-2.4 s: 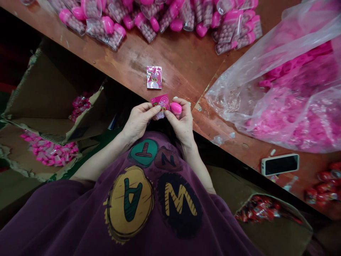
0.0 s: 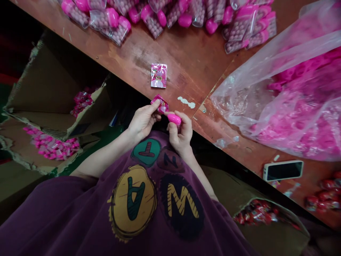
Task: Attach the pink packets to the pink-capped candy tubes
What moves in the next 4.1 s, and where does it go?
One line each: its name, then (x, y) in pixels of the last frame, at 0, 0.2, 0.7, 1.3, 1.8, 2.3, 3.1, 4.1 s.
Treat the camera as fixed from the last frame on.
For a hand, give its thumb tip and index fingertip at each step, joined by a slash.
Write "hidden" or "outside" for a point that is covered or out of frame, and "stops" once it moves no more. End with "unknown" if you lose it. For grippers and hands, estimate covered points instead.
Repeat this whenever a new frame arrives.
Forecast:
pink foil packet: (160, 105) (161, 104) (159, 104) (164, 105) (165, 108) (162, 110) (162, 103) (167, 99)
pink-capped candy tube: (174, 120) (168, 123) (165, 126) (163, 127) (162, 126) (160, 125) (181, 116) (173, 118)
left hand: (162, 97)/(160, 108) (163, 98)/(161, 109) (161, 97)/(159, 108) (164, 99)/(162, 112) (166, 103)/(164, 113) (165, 105)/(163, 115) (161, 94)/(160, 109) (170, 99)/(168, 108)
right hand: (168, 126)/(171, 112) (164, 127)/(164, 115) (163, 129)/(161, 118) (161, 130)/(158, 120) (161, 129)/(158, 118) (160, 128)/(156, 118) (180, 117)/(181, 104) (174, 115)/(173, 107)

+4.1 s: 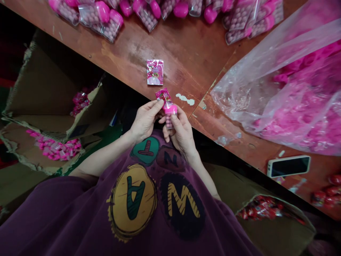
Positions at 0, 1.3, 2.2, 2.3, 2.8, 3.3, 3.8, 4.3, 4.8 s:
pink foil packet: (164, 97) (161, 100) (159, 101) (159, 101) (159, 101) (159, 99) (162, 99) (163, 104) (164, 106)
left hand: (167, 97)/(165, 106) (161, 99)/(158, 107) (160, 99)/(159, 108) (160, 100)/(159, 108) (159, 98)/(158, 107) (160, 97)/(159, 106) (168, 103)/(166, 104) (172, 109)/(170, 115) (172, 110)/(168, 118)
right hand: (172, 113)/(171, 105) (167, 119)/(170, 106) (165, 126)/(165, 112) (164, 125)/(164, 110) (175, 118)/(177, 110) (169, 115)/(173, 112) (166, 116)/(172, 109) (166, 118)/(171, 108) (165, 120)/(171, 108)

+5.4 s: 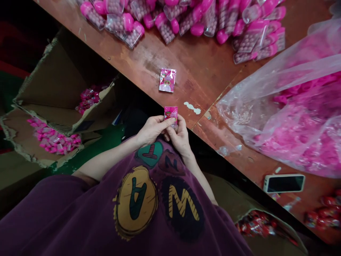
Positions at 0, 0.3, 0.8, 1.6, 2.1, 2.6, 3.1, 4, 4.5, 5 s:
pink foil packet: (170, 114) (163, 109) (87, 86) hidden hidden hidden hidden hidden hidden hidden
pink-capped candy tube: (172, 122) (164, 117) (98, 90) hidden hidden hidden hidden hidden hidden hidden
pink foil packet: hidden hidden hidden (163, 82) (162, 90) (164, 89) (138, 71) (125, 72) (153, 80) (175, 96)
pink-capped candy tube: hidden hidden hidden hidden hidden hidden hidden (150, 48) (183, 94) (188, 115)
left hand: (178, 117)/(173, 124) (169, 110)/(166, 119) (85, 84)/(102, 90) (168, 84)/(166, 91) (166, 85)/(162, 97) (170, 83)/(166, 95) (144, 58)/(143, 72) (124, 67)/(126, 77) (155, 75)/(152, 86) (179, 91)/(174, 102)
right hand: (166, 125)/(171, 114) (159, 119)/(164, 109) (148, 98)/(151, 84) (175, 94)/(173, 83) (182, 92)/(183, 100) (169, 88)/(169, 94) (146, 66)/(150, 80) (148, 57)/(144, 31) (184, 84)/(173, 90) (197, 110)/(190, 97)

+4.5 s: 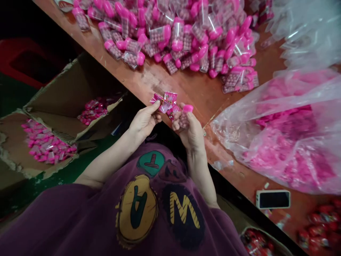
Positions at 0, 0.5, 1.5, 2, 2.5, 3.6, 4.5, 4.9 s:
pink foil packet: (160, 102) (177, 116) (182, 123) (180, 126) (175, 128) hidden hidden hidden
pink-capped candy tube: (185, 116) (187, 132) (183, 138) (183, 137) (175, 137) hidden hidden hidden
pink foil packet: (174, 112) (174, 112) (174, 112) (174, 112) (174, 112) (181, 111) (182, 119) (176, 115)
left hand: (162, 99)/(159, 106) (180, 112)/(176, 120) (191, 128)/(186, 133) (192, 130)/(185, 136) (181, 136)/(177, 140) (180, 115)/(179, 115) (185, 117)/(178, 126) (179, 114)/(172, 119)
right hand: (186, 109)/(176, 112) (195, 129)/(189, 117) (186, 134)/(187, 122) (184, 136)/(185, 122) (170, 140)/(172, 120) (185, 111)/(184, 114) (191, 111)/(191, 106) (187, 111)/(190, 106)

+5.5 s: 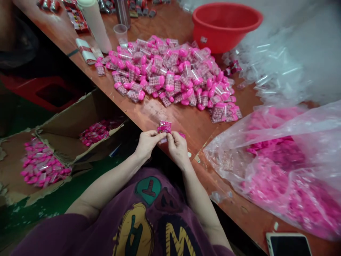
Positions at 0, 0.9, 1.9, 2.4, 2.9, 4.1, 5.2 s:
pink foil packet: (164, 132) (137, 116) (142, 125) (168, 142) (175, 146) (174, 148) (177, 152)
pink-capped candy tube: hidden hidden (161, 141) (180, 155) (184, 161) (181, 161) (178, 163)
left hand: (169, 132)/(163, 140) (139, 116)/(137, 121) (144, 122)/(142, 129) (165, 141)/(164, 144) (172, 143)/(170, 149) (172, 144)/(170, 151) (183, 157)/(176, 162)
right hand: (167, 133)/(166, 140) (162, 100)/(164, 99) (165, 133)/(157, 136) (178, 154)/(179, 150) (185, 160)/(186, 155) (182, 161)/(185, 156) (178, 164)/(179, 152)

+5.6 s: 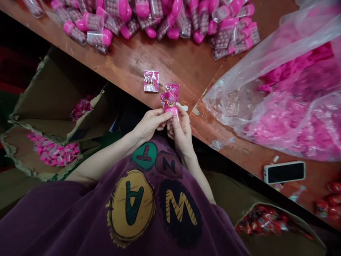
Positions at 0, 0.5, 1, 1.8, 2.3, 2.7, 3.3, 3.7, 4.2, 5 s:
pink foil packet: (169, 104) (163, 100) (160, 101) (163, 106) (161, 109) hidden hidden hidden hidden hidden
pink-capped candy tube: (173, 117) (170, 115) (166, 115) (168, 116) (165, 117) hidden hidden hidden hidden hidden
pink foil packet: (173, 91) (173, 91) (173, 91) (173, 91) (173, 91) (173, 93) (160, 105) (162, 105) (160, 102) (172, 89)
pink-capped candy tube: hidden hidden hidden hidden hidden hidden hidden hidden (190, 56) (195, 100)
left hand: (177, 110)/(172, 119) (172, 103)/(167, 115) (169, 103)/(164, 115) (172, 113)/(167, 121) (168, 113)/(163, 124) (96, 106)/(102, 107) (162, 108)/(161, 116) (167, 104)/(163, 115) (164, 101)/(162, 113) (178, 94)/(178, 99)
right hand: (174, 117)/(175, 105) (168, 118)/(171, 106) (166, 121)/(167, 113) (171, 118)/(171, 112) (162, 118)/(163, 107) (162, 103)/(170, 92) (168, 66)/(162, 68) (141, 11)/outside (195, 57)/(192, 52) (191, 95)/(188, 99)

